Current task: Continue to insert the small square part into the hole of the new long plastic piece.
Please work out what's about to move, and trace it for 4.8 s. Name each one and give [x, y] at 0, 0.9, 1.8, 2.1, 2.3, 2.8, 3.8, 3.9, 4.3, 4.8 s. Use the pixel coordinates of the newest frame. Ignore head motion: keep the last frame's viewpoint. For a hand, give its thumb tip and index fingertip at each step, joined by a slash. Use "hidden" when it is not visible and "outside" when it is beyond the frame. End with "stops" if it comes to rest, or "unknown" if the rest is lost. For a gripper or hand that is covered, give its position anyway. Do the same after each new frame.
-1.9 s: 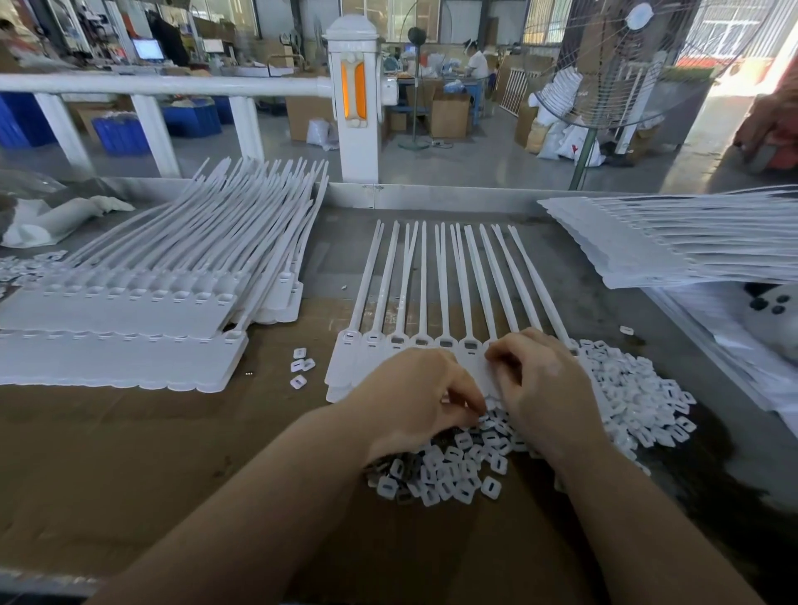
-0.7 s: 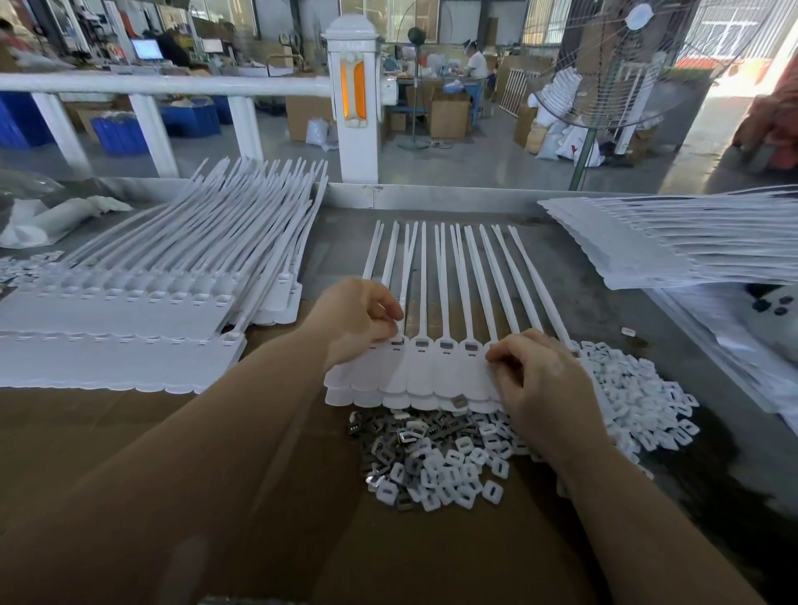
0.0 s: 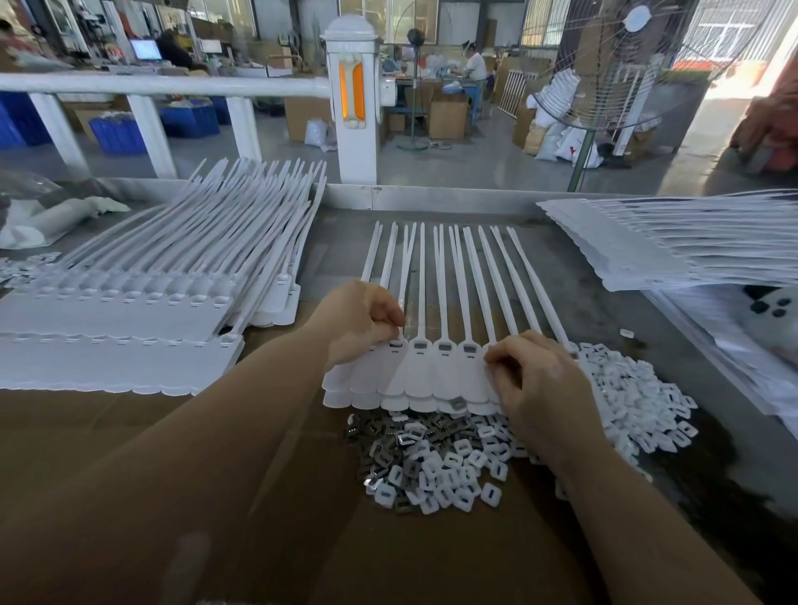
small white square insert: hidden hidden hidden hidden [489, 432] [437, 345] [420, 342] stops
left hand: [395, 333]/[405, 329] [383, 329]/[401, 330] [451, 380]/[466, 376] [480, 437]/[485, 433] [503, 435]/[500, 422] [440, 348]/[444, 344] [415, 330]/[427, 336] [414, 326]/[429, 333] [408, 333]/[429, 333] [399, 342]/[429, 342]

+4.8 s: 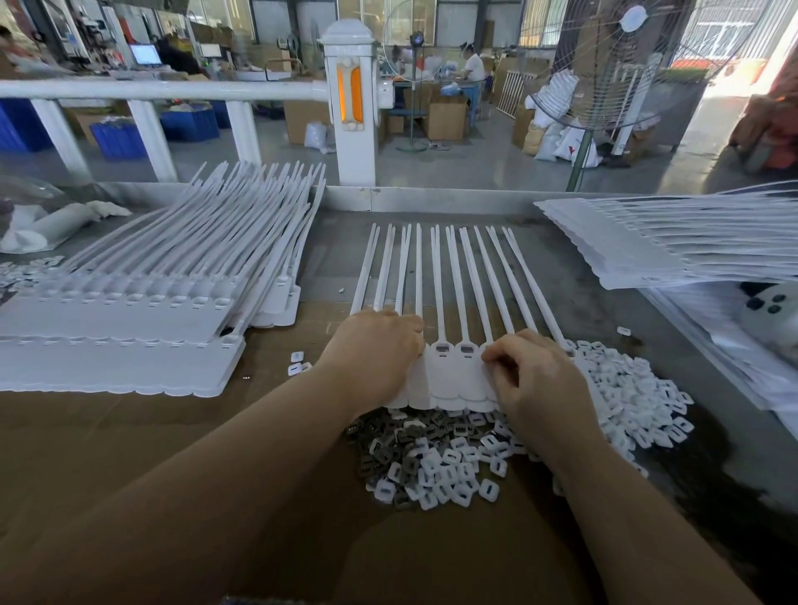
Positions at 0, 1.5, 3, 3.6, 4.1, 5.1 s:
left hand: [398, 342]/[428, 341] [442, 330]/[445, 327] [423, 351]/[451, 339] [365, 338]/[380, 331] [360, 336]/[351, 314] [503, 378]/[513, 367]
right hand: [492, 356]/[486, 357] [492, 358]/[487, 359] [508, 338]/[500, 333] [517, 328]/[498, 327] [494, 364]/[480, 359] [506, 293]/[506, 301]

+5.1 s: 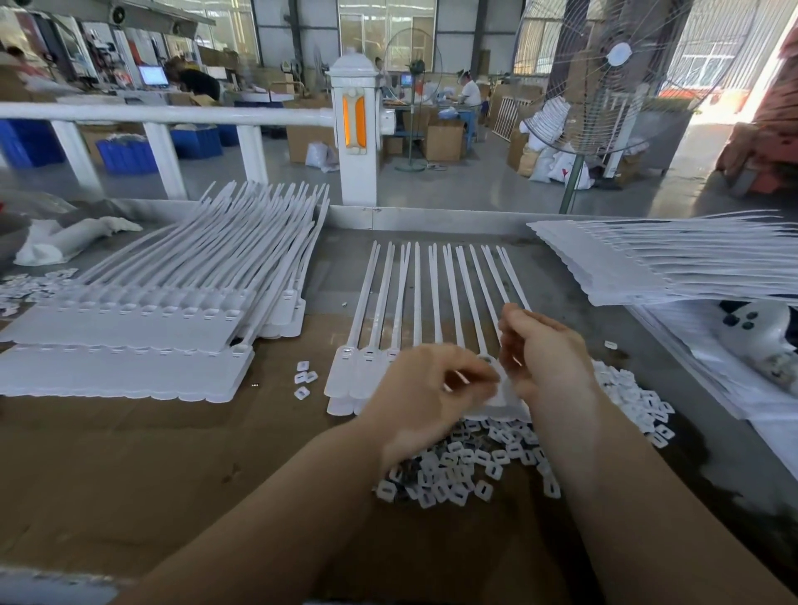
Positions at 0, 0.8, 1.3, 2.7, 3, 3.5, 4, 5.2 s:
strip of joined white plastic seal ties: [440, 343] [440, 343] [440, 343] [436, 359] stops
small white square insert: [495, 380] [450, 353] [445, 355] [462, 355] stops
left hand: [497, 385]/[506, 375] [450, 350]/[448, 336] [444, 353]/[447, 340] [382, 346]/[373, 333] stops
right hand: [499, 307]/[499, 314] [473, 333]/[464, 323] [445, 361]/[446, 355] [477, 351]/[464, 355] [482, 359]/[464, 356] [475, 350]/[464, 348] [475, 351]/[467, 351] [479, 406]/[471, 403]

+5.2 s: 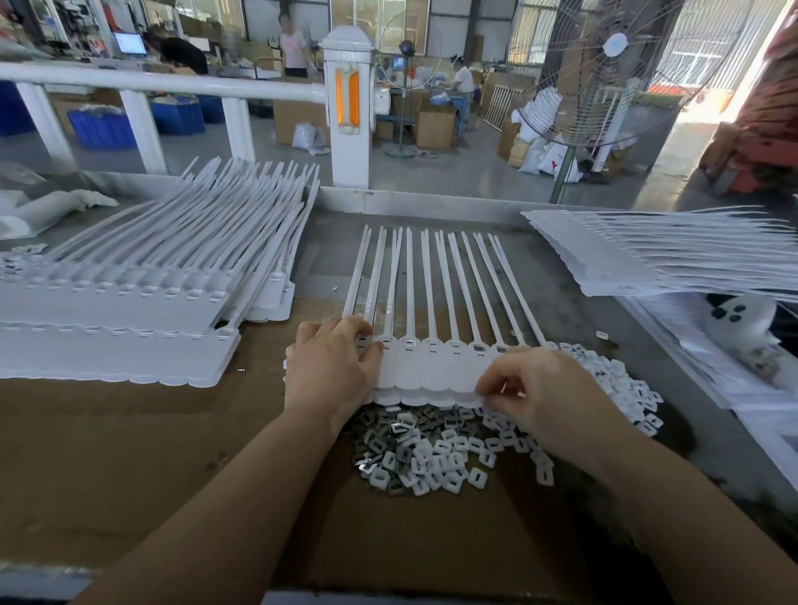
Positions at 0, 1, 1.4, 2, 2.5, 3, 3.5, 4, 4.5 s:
small white square insert: [483, 398] [485, 339] [475, 341] [477, 345] stops
small white square insert: hidden hidden hidden hidden hidden hidden [458, 436] [506, 343] [502, 347]
right hand: [474, 394]/[465, 390] [489, 334]/[480, 335] [480, 334]/[472, 338] [487, 338]/[473, 336] [501, 353]/[469, 339] [464, 394]/[451, 390] [448, 437]/[450, 437] [515, 334]/[506, 340] [516, 340]/[501, 345]

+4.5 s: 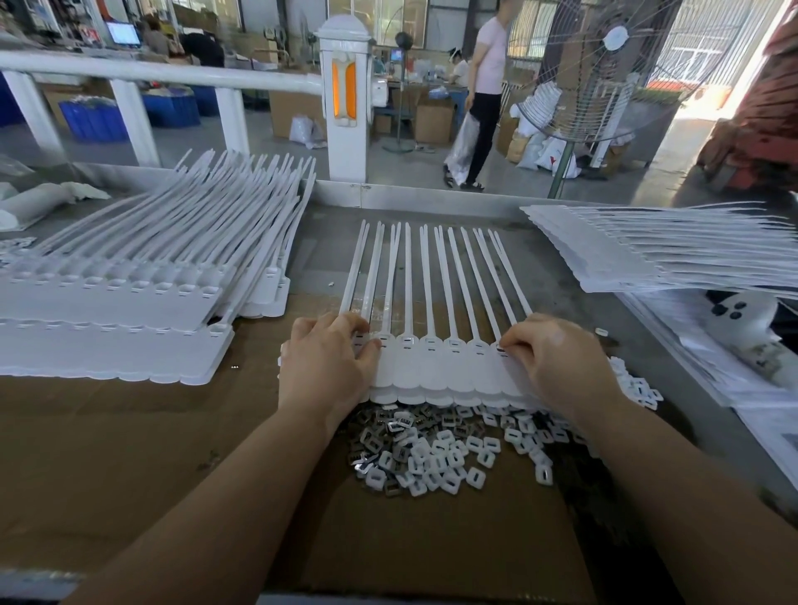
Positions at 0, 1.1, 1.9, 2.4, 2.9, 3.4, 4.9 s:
small white square insert: hidden [469, 442] [473, 416] [534, 336] [523, 343] stops
right hand: [514, 337]/[499, 343] [453, 439]/[458, 431] [463, 395]/[460, 402] [541, 335]/[531, 336] [544, 333]/[520, 339] [529, 337]/[519, 342] [541, 335]/[519, 336]

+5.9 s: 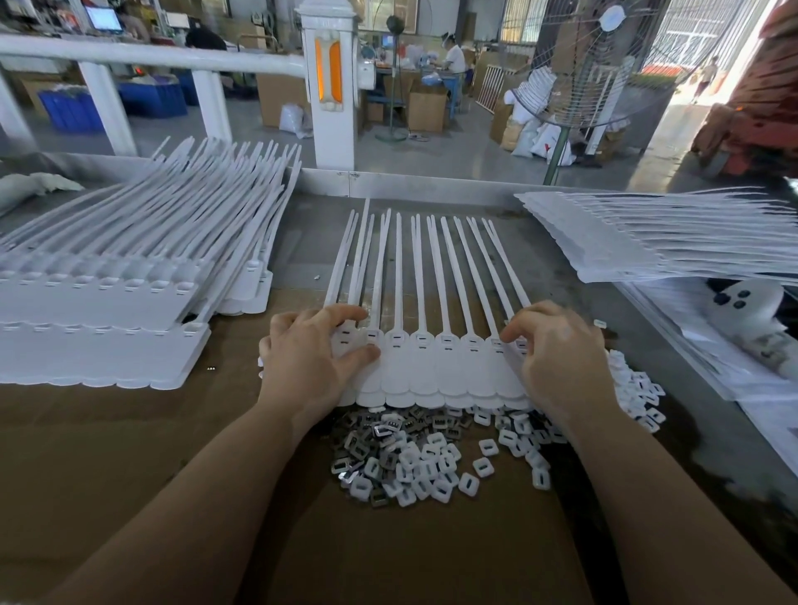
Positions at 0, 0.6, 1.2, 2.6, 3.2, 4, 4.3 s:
small white square insert: hidden hidden hidden [497, 338] [424, 338] [267, 345] hidden
left hand: [377, 337]/[366, 304] [376, 340]/[369, 309] [379, 340]/[370, 312] [378, 342]/[369, 316] [424, 333]/[430, 328] [256, 321]/[264, 321] [349, 317]/[352, 315]
right hand: [524, 344]/[503, 338] [530, 341]/[498, 336] [525, 337]/[501, 335] [501, 336]/[494, 339] [423, 344]/[424, 332] [476, 362]/[461, 360] [427, 397]/[410, 391]

